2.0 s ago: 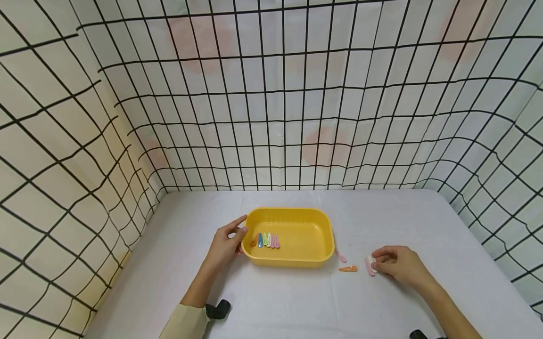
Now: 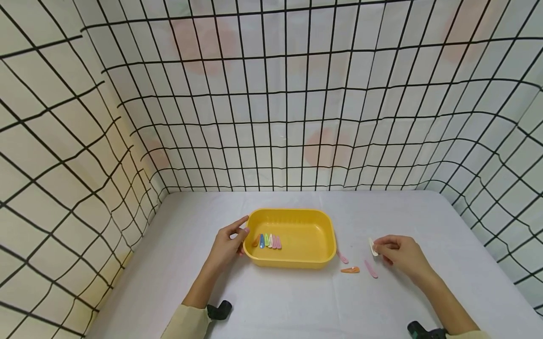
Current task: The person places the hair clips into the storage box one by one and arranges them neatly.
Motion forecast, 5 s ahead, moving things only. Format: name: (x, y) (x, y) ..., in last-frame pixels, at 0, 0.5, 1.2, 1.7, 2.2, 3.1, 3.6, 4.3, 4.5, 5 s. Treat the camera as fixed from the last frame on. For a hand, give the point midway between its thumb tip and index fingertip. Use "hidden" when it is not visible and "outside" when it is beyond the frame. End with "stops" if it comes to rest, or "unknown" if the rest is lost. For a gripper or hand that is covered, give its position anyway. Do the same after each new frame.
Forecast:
white hair clip: (372, 247) (371, 239) (353, 225) (336, 218) (316, 218) (290, 227) (283, 236) (283, 241) stops
right hand: (376, 245) (375, 235) (357, 223) (340, 217) (320, 217) (295, 227) (288, 236) (288, 240) stops

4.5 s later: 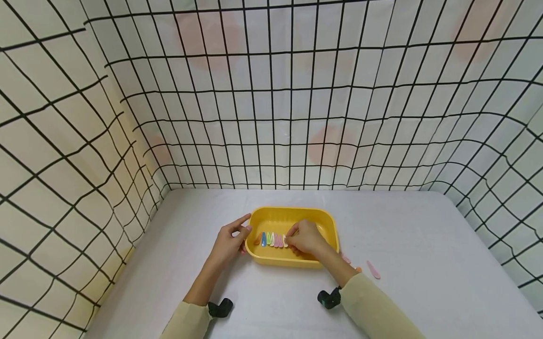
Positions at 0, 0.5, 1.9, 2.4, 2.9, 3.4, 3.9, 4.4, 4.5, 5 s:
right hand: (290, 240) (289, 240) (329, 224) (352, 230) (367, 245) (378, 259) (379, 265) (378, 268) stops

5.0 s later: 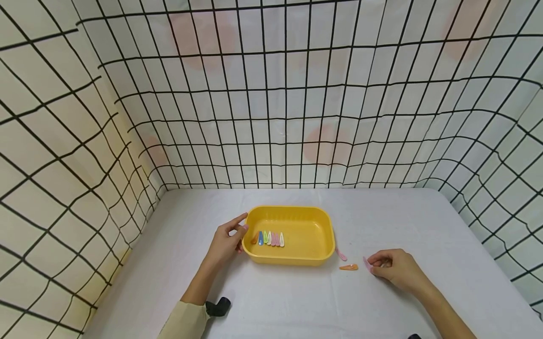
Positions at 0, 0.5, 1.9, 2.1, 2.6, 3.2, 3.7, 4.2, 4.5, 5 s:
pink hair clip: (368, 265) (369, 264) (366, 241) (364, 238) (355, 229) (332, 222) (308, 223) (293, 228) (290, 231) (289, 237)
right hand: (371, 266) (373, 265) (371, 240) (368, 236) (359, 227) (336, 222) (314, 222) (298, 227) (294, 230) (293, 236)

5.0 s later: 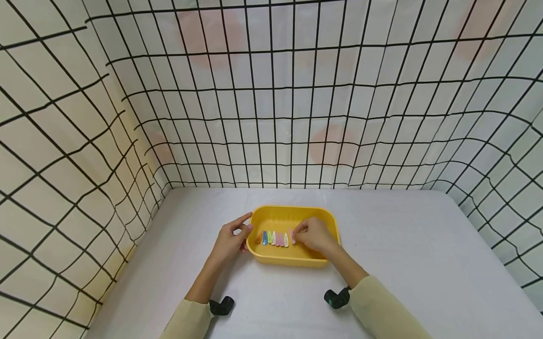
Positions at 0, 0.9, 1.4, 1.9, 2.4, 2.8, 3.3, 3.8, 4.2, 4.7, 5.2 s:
right hand: (297, 236) (295, 239) (296, 236) (305, 232) (322, 229) (340, 229) (356, 236) (359, 245) (354, 249) (351, 253) (349, 255)

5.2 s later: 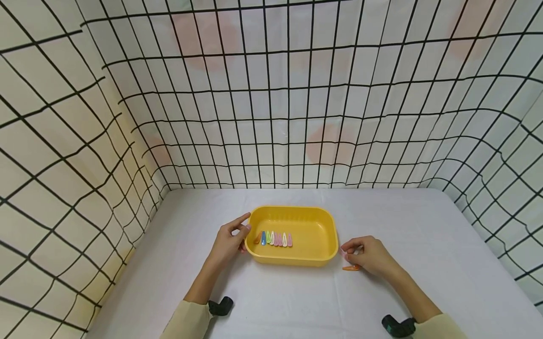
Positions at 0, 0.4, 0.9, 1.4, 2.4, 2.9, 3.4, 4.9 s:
pink hair clip: (344, 253) (344, 252) (345, 249) (349, 243) (344, 223) (328, 221) (311, 220) (296, 236)
right hand: (347, 254) (348, 252) (348, 248) (353, 242) (347, 223) (332, 221) (316, 221) (300, 234)

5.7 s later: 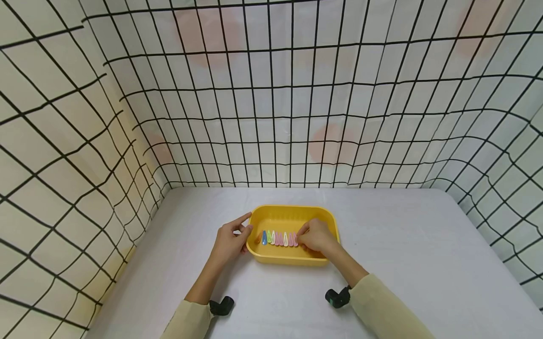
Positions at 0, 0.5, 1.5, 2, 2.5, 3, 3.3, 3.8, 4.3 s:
right hand: (301, 239) (301, 237) (326, 227) (348, 235) (356, 249) (358, 260) (358, 263) stops

